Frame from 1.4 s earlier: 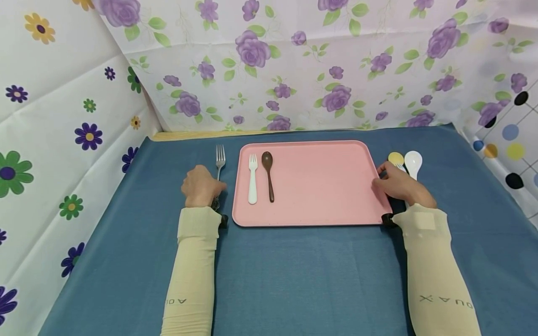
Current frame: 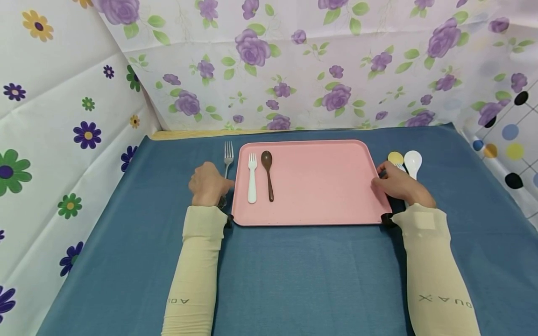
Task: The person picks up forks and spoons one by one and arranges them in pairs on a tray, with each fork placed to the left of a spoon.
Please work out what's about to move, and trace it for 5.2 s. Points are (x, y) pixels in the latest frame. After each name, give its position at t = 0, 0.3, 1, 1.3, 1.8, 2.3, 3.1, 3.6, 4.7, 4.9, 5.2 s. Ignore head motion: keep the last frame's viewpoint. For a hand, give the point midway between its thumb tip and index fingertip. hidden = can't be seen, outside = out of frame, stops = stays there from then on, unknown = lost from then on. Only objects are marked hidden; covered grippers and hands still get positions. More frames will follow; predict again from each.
silver metal fork: (226, 174) (227, 173) (230, 174) (230, 173) (232, 173) (234, 174) (239, 174) (241, 174) (249, 175) (251, 175) (254, 175)
left hand: (226, 183) (227, 182) (229, 183) (229, 183) (231, 183) (232, 183) (238, 183) (239, 181) (247, 183) (249, 183) (252, 182)

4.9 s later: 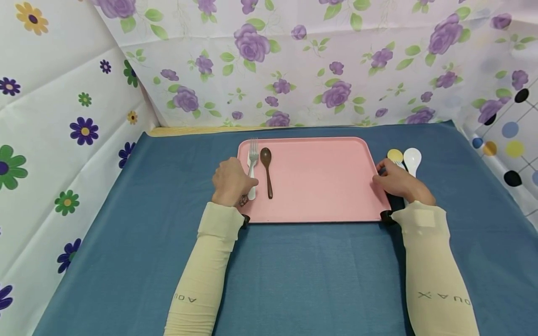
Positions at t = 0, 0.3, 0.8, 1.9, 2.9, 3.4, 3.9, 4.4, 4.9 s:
silver metal fork: (250, 173) (253, 172) (258, 172) (266, 176) (273, 179) (275, 182) (278, 181) (283, 183) (287, 184)
left hand: (248, 180) (251, 180) (255, 179) (263, 184) (270, 187) (273, 189) (273, 189) (278, 189) (282, 191)

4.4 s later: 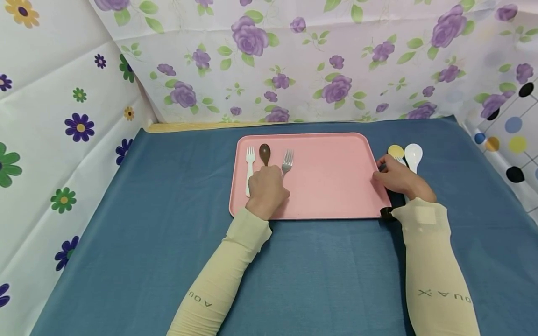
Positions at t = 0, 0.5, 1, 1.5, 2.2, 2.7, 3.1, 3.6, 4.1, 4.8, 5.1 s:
left hand: (277, 186) (281, 188) (282, 185) (281, 181) (280, 184) (290, 203) (288, 206) (288, 204) (288, 202) (285, 199) (287, 197)

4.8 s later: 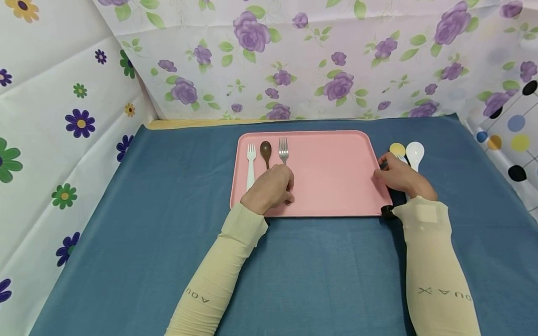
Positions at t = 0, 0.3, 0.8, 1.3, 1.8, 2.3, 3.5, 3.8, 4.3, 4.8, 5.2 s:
left hand: (286, 196) (288, 195) (288, 194) (289, 190) (287, 187) (286, 185) unknown

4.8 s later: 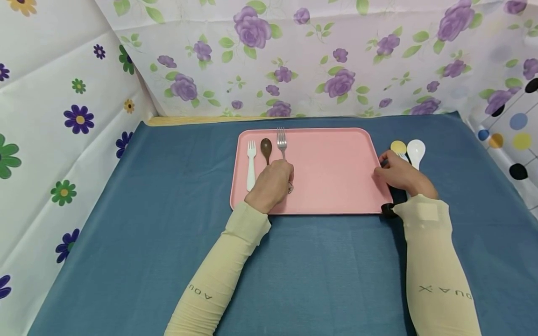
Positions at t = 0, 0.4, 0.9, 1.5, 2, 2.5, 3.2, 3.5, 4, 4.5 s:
left hand: (286, 181) (286, 183) (283, 177) (263, 166) (265, 173) (268, 178) (266, 179) (267, 179) (252, 171) (249, 174)

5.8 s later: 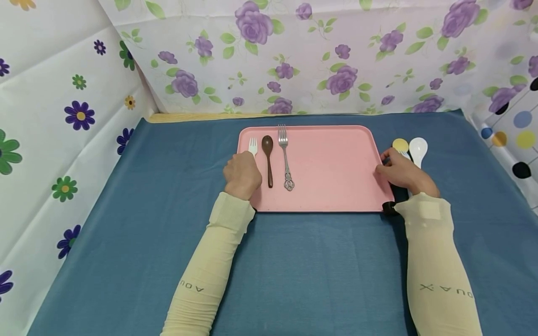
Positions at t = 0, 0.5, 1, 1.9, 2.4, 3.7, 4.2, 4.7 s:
left hand: (249, 172) (250, 172) (254, 171) (288, 183) (288, 181) (290, 176) (257, 156) (230, 164)
right hand: (372, 164) (372, 164) (372, 164) (372, 164) (372, 164) (373, 163) (375, 162) (399, 161)

